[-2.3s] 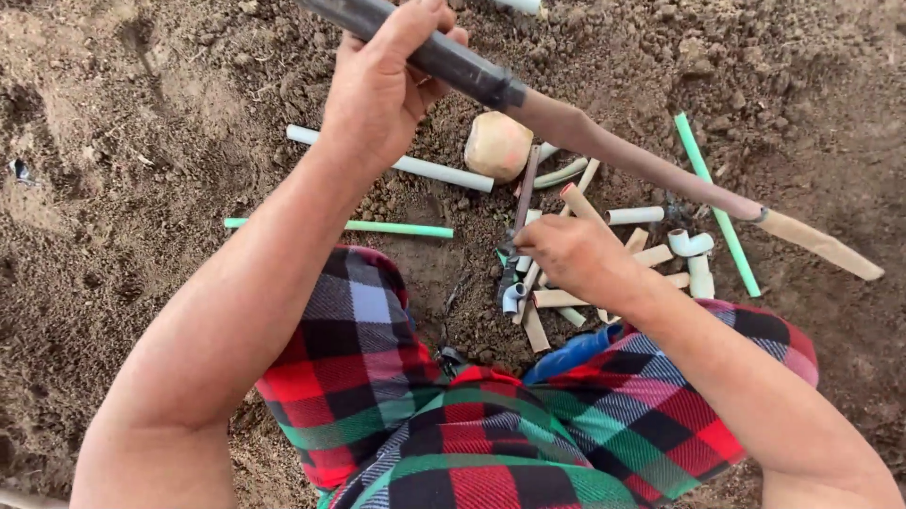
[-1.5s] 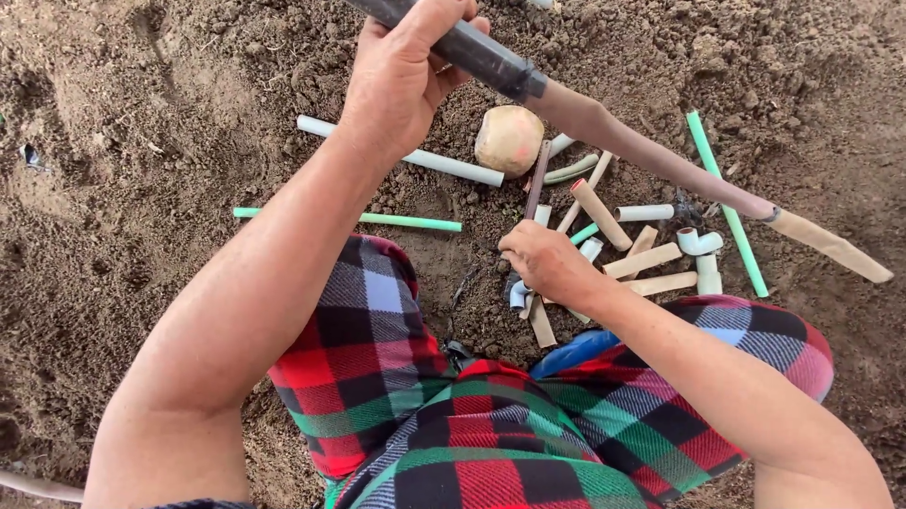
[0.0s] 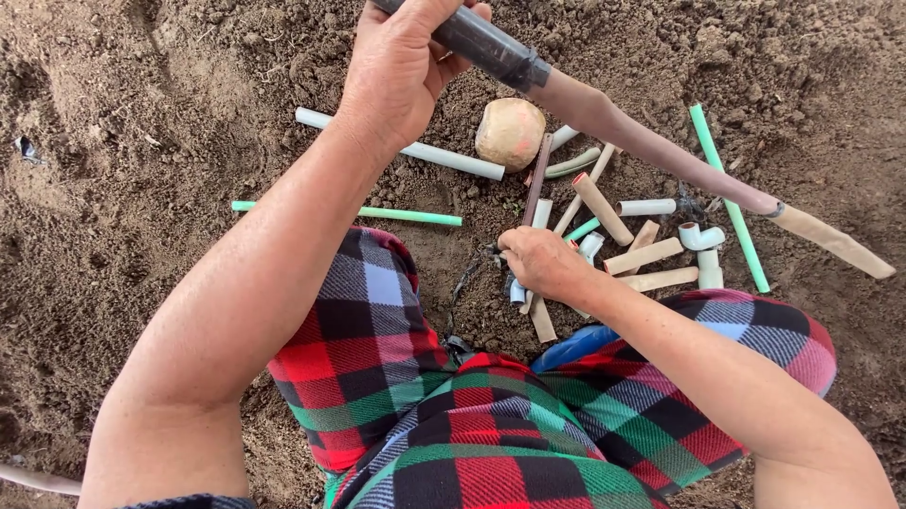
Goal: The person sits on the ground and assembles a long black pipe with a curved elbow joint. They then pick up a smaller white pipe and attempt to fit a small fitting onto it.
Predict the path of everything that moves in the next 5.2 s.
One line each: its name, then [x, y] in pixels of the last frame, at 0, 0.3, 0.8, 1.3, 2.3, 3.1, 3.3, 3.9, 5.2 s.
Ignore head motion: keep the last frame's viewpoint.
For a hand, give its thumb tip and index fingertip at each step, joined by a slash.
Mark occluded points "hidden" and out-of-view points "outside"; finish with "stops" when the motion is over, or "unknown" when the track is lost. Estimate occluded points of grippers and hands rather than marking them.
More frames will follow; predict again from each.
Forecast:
long black pipe with elbow and pink-tan hose: [566, 96] [570, 94] [569, 96] [565, 105] [572, 100] [574, 100] [573, 96] [570, 94] [581, 82]
long black tape strip: [528, 72] [530, 71] [528, 70] [522, 78] [521, 80] [537, 82] [525, 76] [530, 84] [518, 105]
left hand: outside outside outside outside [485, 20]/outside [486, 27]/outside [490, 28]/[467, 0] [491, 25]/outside [497, 14]/outside
right hand: [509, 254]/[506, 249] [516, 255]/[503, 249] [506, 255]/[504, 251] [517, 220]/[513, 211] [529, 97]/[541, 56] [547, 90]/[562, 66] [533, 87]/[546, 57] [514, 119]/[521, 115] [523, 121]/[505, 116]

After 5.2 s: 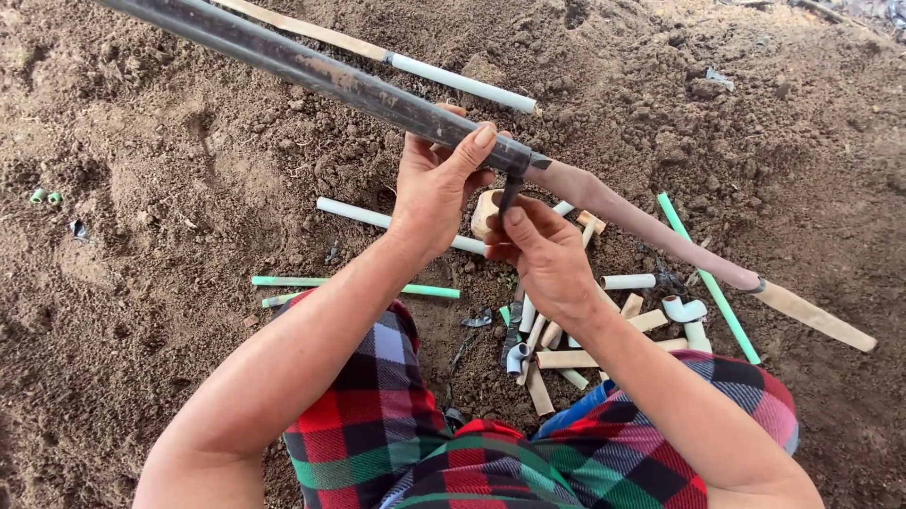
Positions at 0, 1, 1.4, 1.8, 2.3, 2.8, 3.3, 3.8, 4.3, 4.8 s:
long black pipe with elbow and pink-tan hose: [558, 177] [551, 206] [554, 233] [551, 226] [556, 195] [555, 189] [559, 206] [557, 248] [537, 230] [518, 182]
long black tape strip: [510, 194] [524, 188] [532, 193] [555, 171] [491, 216] [490, 213] [491, 214] [524, 219] [571, 182] [451, 309]
left hand: [487, 132]/[459, 119] [483, 139]/[455, 113] [487, 168]/[470, 118] [484, 165]/[465, 122] [483, 140]/[459, 111] [476, 133]/[453, 112] [480, 154]/[465, 118] [483, 191]/[480, 144] [478, 179]/[475, 144] [463, 142]/[449, 110]
right hand: [514, 206]/[500, 202] [551, 195]/[539, 200] [556, 159]/[526, 168] [574, 150]/[590, 114] [486, 267]/[476, 260] [449, 309]/[430, 307] [601, 172]/[592, 156] [521, 230]/[502, 218] [589, 161]/[573, 155] [501, 305]/[472, 283]

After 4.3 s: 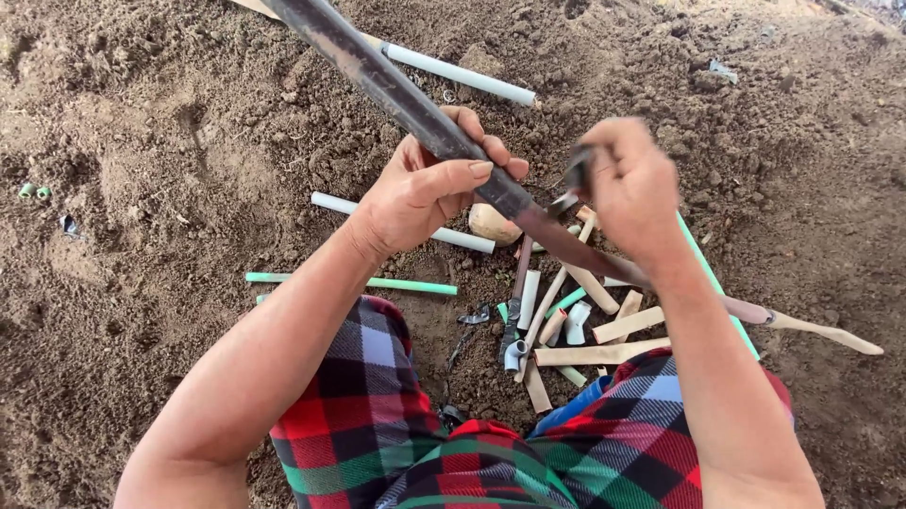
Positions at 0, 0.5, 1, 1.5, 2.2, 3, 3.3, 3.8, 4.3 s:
long black pipe with elbow and pink-tan hose: [541, 226] [519, 176] [520, 167] [516, 163] [508, 164] [539, 205] [634, 252] [625, 277] [612, 288]
long black tape strip: [575, 177] [451, 307] [474, 276] [436, 332] [466, 315] [466, 315] hidden hidden hidden
left hand: [480, 174]/[477, 137] [463, 135]/[449, 101] [458, 123]/[443, 92] [454, 119]/[440, 90] [447, 120]/[432, 94] [479, 197]/[475, 176] [579, 243]/[570, 219] [584, 256]/[569, 235] [494, 177]/[507, 201]
right hand: [592, 156]/[576, 149] [502, 302]/[472, 280] [503, 283]/[494, 276] [457, 337]/[466, 328] [613, 229]/[621, 169] [836, 279]/[844, 266] [846, 326]/[851, 323] [640, 308]/[642, 266] [586, 310]/[604, 303]

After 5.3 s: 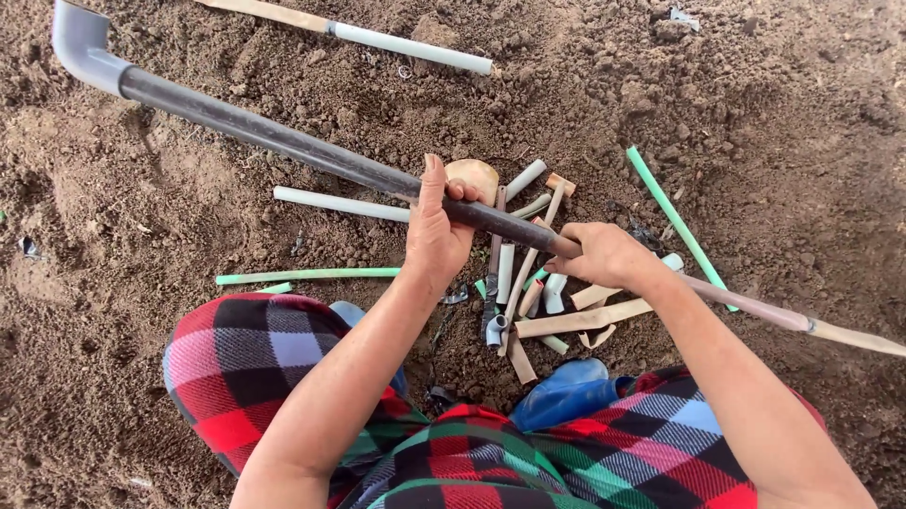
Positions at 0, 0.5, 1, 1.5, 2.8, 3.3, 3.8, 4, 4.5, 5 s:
long black pipe with elbow and pink-tan hose: [566, 247] [562, 243] [559, 239] [564, 246] [557, 254] [560, 248] [536, 234] [536, 236] [532, 237] [531, 242]
left hand: [421, 158]/[441, 191] [418, 161]/[437, 193] [412, 158]/[430, 188] [423, 160]/[438, 192] [443, 169]/[454, 201] [428, 165]/[439, 195] [472, 191]/[461, 197] [469, 191]/[459, 198] [469, 190]/[451, 193] [471, 192]/[458, 198]
right hand: [546, 267]/[568, 257] [549, 245]/[572, 244] [548, 241]/[579, 246] [541, 245]/[565, 237] [538, 257]/[553, 240] [545, 260]/[565, 256] [568, 263]/[584, 253] [563, 263]/[577, 249] [552, 261]/[560, 245] [548, 259]/[554, 240]

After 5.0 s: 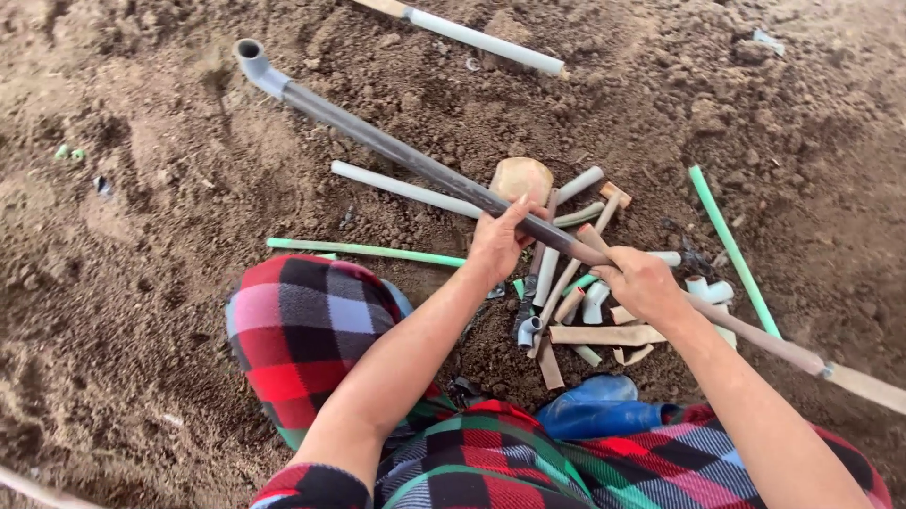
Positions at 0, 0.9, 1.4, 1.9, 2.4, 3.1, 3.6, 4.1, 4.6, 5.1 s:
long black pipe with elbow and pink-tan hose: [583, 253] [406, 166] [236, 65] [236, 65] [228, 38] [106, 36] [133, 37] outside stops
straight white pipe: [420, 194] [420, 194] [420, 194] [420, 194] [420, 194] [420, 194] [420, 194] [383, 206] [664, 153] [621, 197]
thin green pipe: [371, 250] [371, 250] [371, 250] [371, 250] [371, 250] [371, 250] [371, 250] [371, 250] [371, 250] [303, 230]
left hand: [528, 196]/[512, 200] [383, 140]/[371, 158] [476, 175]/[470, 163] [425, 140]/[432, 90] [396, 178]/[403, 137] [429, 203]/[434, 172] [396, 185]/[404, 151] [396, 182]/[412, 149] [380, 201]/[392, 162] [408, 197]/[416, 156]
right hand: [593, 274]/[602, 256] [542, 242]/[556, 229] [583, 214]/[593, 202] [643, 201]/[637, 211] [655, 174]/[664, 181] [547, 206]/[552, 201] [505, 203]/[512, 196] [466, 232]/[469, 224] [633, 265]/[650, 255] [465, 253]/[466, 245]

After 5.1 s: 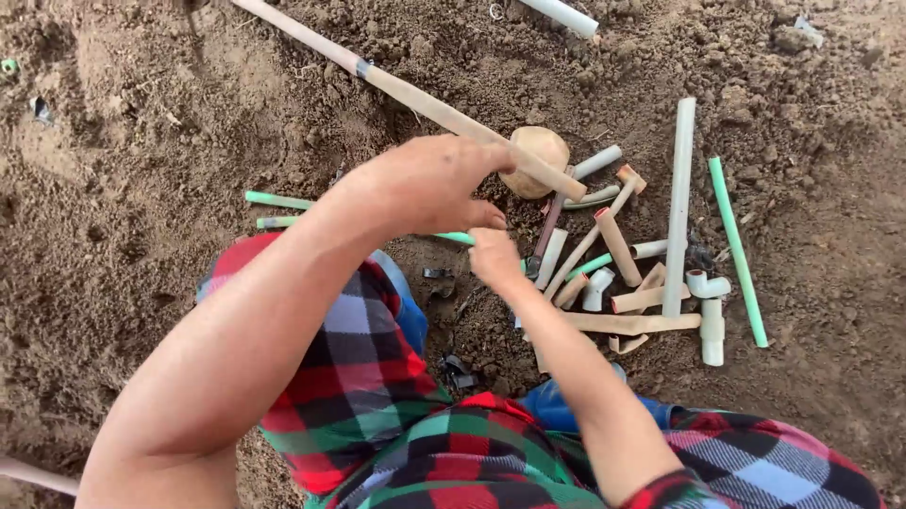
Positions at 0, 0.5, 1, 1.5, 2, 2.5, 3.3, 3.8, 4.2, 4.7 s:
long black pipe with elbow and pink-tan hose: [269, 14] [269, 14] [269, 14] outside outside outside outside outside outside [112, 6]
thin green pipe: [311, 205] [354, 181] [741, 237] [722, 229] stops
left hand: [500, 226]/[506, 171] [513, 231]/[514, 172] [527, 235]/[526, 177] [534, 234]/[531, 174] [528, 215]/[542, 155] [553, 201]/[584, 167] [529, 204]/[545, 162] [523, 189]/[548, 146] [532, 184]/[549, 147] [519, 196]/[536, 149]
right hand: [492, 247]/[493, 237] [491, 264]/[498, 232] [654, 241]/[655, 253] [569, 193]/[599, 174] [586, 184]/[593, 174] [589, 218]/[613, 178] [573, 212]/[606, 179] [545, 185]/[568, 153] [530, 180]/[557, 153] [532, 198]/[551, 171]

